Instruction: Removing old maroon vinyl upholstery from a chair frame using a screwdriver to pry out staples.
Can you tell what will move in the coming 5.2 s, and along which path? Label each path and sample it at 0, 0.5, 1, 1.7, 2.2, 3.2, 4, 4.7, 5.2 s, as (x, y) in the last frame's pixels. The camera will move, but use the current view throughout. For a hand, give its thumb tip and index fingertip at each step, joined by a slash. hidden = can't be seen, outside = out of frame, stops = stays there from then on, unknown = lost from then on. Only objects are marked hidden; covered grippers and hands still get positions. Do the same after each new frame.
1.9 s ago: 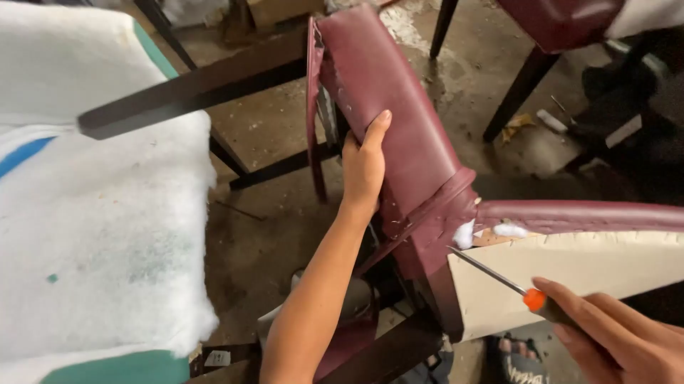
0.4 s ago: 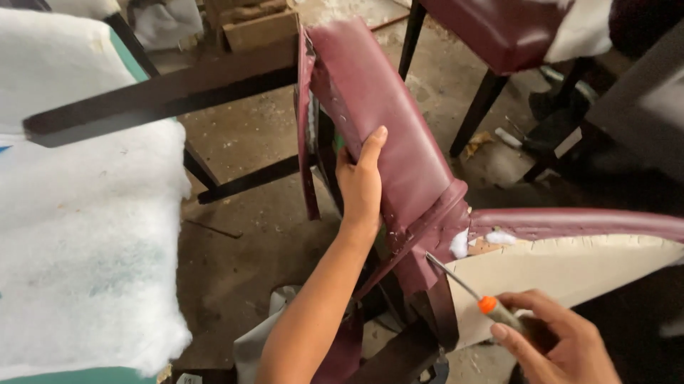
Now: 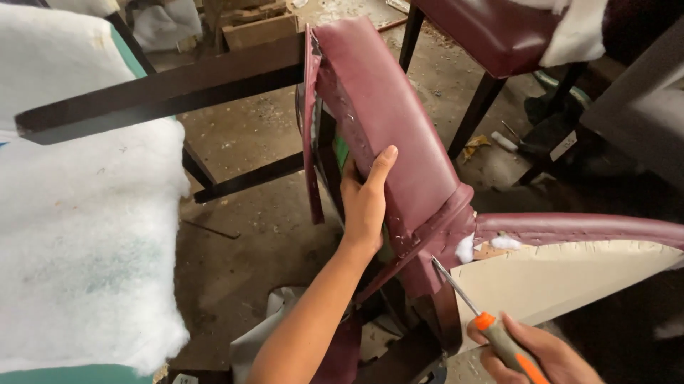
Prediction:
orange and gray screwdriver: (485, 322) (485, 296) (510, 293) (516, 279) (496, 287) (565, 277) (544, 277) (487, 286) (519, 298)
left hand: (390, 149)/(378, 140) (385, 145)/(367, 141) (388, 159)/(380, 160) (363, 175)/(384, 160) (345, 182)/(381, 162) (389, 172)/(368, 161) (398, 175)/(360, 205) (391, 168)/(364, 200) (398, 174)/(361, 211)
right hand: (500, 314)/(478, 333) (488, 300)/(497, 291) (533, 313)/(512, 274) (526, 300)/(516, 267) (507, 291)/(482, 303) (580, 286)/(579, 281) (565, 306)/(560, 264) (498, 306)/(488, 281) (521, 323)/(532, 290)

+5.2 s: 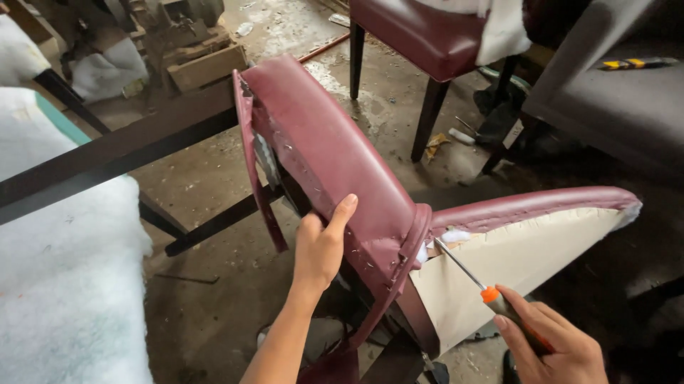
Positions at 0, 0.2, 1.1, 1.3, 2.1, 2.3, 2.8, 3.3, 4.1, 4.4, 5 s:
orange and gray screwdriver: (491, 295) (497, 293) (476, 292) (472, 298) (495, 291) (496, 286) (465, 300) (490, 288) (492, 290) (470, 297) (463, 301)
left hand: (354, 198)/(324, 242) (354, 199)/(326, 238) (353, 200)/(326, 240) (356, 200)/(330, 242) (350, 201)/(326, 242) (349, 200)/(333, 245) (353, 203)/(328, 242) (350, 201)/(335, 238) (352, 204)/(338, 248) (346, 202)/(356, 224) (348, 202)/(338, 236)
right hand: (497, 320)/(501, 285) (508, 311)/(509, 288) (492, 306)/(483, 308) (480, 301)/(480, 341) (513, 318)/(506, 282) (524, 313)/(504, 276) (481, 304)/(458, 329) (494, 304)/(500, 284) (500, 308)/(505, 286) (478, 308)/(456, 310) (482, 318)/(465, 341)

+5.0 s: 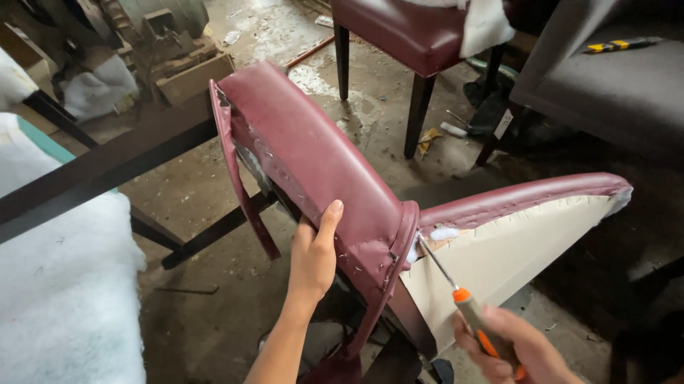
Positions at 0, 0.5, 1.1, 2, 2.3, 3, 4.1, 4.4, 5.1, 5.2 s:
maroon vinyl chair with cream back: (370, 224) (370, 225) (362, 221) (361, 201) (345, 191) (382, 220) (377, 221) (385, 226) (383, 239) (379, 240)
orange and gray screwdriver: (462, 297) (567, 229) (470, 145) (481, 155) (483, 153) (483, 155) (485, 154) (493, 158) (506, 157) (501, 153)
white padding tuft: (413, 253) (413, 253) (413, 253) (413, 253) (413, 253) hidden hidden hidden (53, 212) hidden
left hand: (336, 203)/(328, 238) (342, 203)/(316, 247) (422, 302)/(379, 276) (433, 268)/(422, 232) (412, 205)/(413, 222) (432, 253)/(426, 244) (400, 266)/(411, 280) (417, 272)/(424, 298) (93, 209)/outside (200, 244)/(243, 247)
right hand: (482, 312)/(466, 337) (548, 277)/(573, 279) (472, 171)/(496, 182) (484, 180)/(501, 187) (486, 178)/(503, 184) (485, 181)/(504, 188) (485, 180)/(504, 189) (491, 182)/(511, 196) (500, 178)/(517, 192) (496, 177)/(511, 185)

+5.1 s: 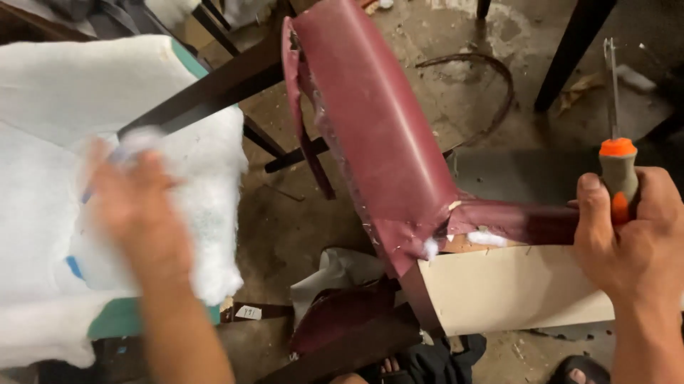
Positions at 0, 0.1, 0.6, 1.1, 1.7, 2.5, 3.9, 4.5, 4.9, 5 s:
maroon vinyl chair with cream back: (417, 208) (414, 208) (396, 212) (403, 208) (409, 211) (405, 212) (410, 209) (410, 212) (407, 214) (403, 215)
orange and gray screwdriver: (617, 149) (612, 142) (595, 218) (515, 297) (509, 308) (505, 313) (490, 306) (623, 273) (589, 367) (550, 337)
small white padding tuft: (431, 247) (431, 247) (431, 247) (431, 247) (431, 247) (431, 247) (446, 238) (593, 173) hidden hidden
left hand: (147, 152)/(94, 142) (233, 183)/(269, 190) (371, 248)/(392, 233) (403, 248)/(402, 237) (401, 252)/(404, 241) (401, 248)/(406, 244) (400, 252)/(401, 227) stops
right hand: (592, 177)/(612, 200) (587, 174)/(609, 189) (580, 248)/(611, 284) (534, 323)/(520, 280) (511, 340)/(512, 289) (516, 345)/(514, 296) (494, 321)/(489, 336) (658, 288)/(626, 270) outside/(593, 360) (567, 377)/(552, 317)

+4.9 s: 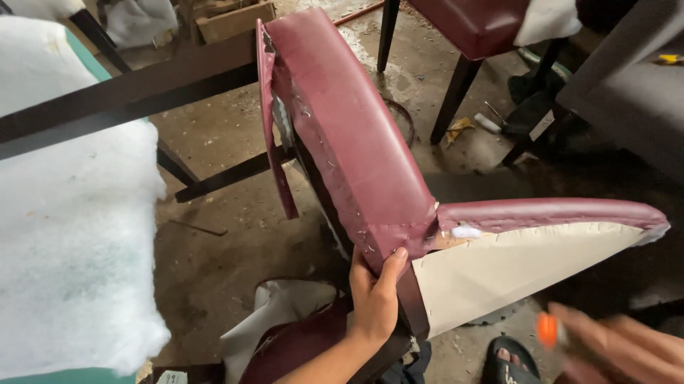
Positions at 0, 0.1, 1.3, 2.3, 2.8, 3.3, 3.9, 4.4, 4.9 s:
maroon vinyl chair with cream back: (401, 211) (400, 212) (404, 210) (400, 202) (424, 206) (424, 209) (411, 216) (410, 202) (392, 174)
orange and gray screwdriver: (548, 330) (531, 305) (464, 277) (446, 196) (482, 184) (456, 198) (479, 171) (472, 164) (428, 163)
left hand: (400, 250)/(392, 230) (401, 248)/(393, 230) (409, 248)/(393, 237) (399, 251)/(363, 274) (465, 116)/(434, 159) (461, 194)/(478, 124) (435, 185)/(437, 165) (473, 245)/(448, 231) (293, 88)/(266, 87)
right hand: (568, 373)/(551, 322) (549, 336)/(531, 286) (475, 290)/(456, 273) (432, 229)/(460, 195) (461, 204)/(478, 211) (462, 213)/(468, 204) (462, 197)/(479, 203) (453, 193)/(475, 198) (427, 181)/(444, 172)

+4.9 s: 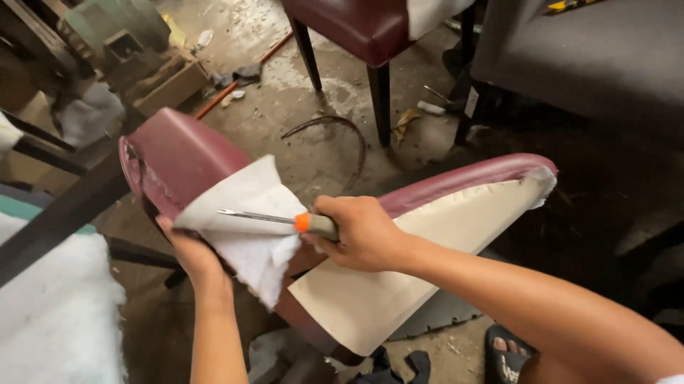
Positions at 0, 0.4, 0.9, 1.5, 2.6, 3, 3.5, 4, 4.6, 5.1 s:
maroon vinyl chair with cream back: (280, 240) (261, 231) (284, 239) (278, 228) (272, 226) (276, 226) (272, 225) (276, 227) (284, 229) (284, 229)
orange and gray screwdriver: (303, 223) (292, 195) (349, 142) (361, 270) (349, 263) (356, 257) (347, 280) (368, 283) (376, 263) (369, 274)
left hand: (151, 201)/(143, 197) (188, 188)/(204, 181) (218, 228)/(231, 228) (200, 208)/(221, 201) (178, 231)/(227, 217) (201, 243)/(233, 228) (242, 229)/(242, 225) (245, 228)/(245, 227) (275, 302)/(283, 291) (291, 309)/(293, 309)
right hand: (308, 240)/(322, 226) (288, 214)/(296, 202) (319, 166)/(329, 178) (369, 296)/(372, 261) (369, 289)/(356, 256) (378, 287)/(360, 243) (355, 300)/(352, 274) (378, 295)/(375, 283) (379, 278)/(390, 276) (377, 277)/(400, 310)

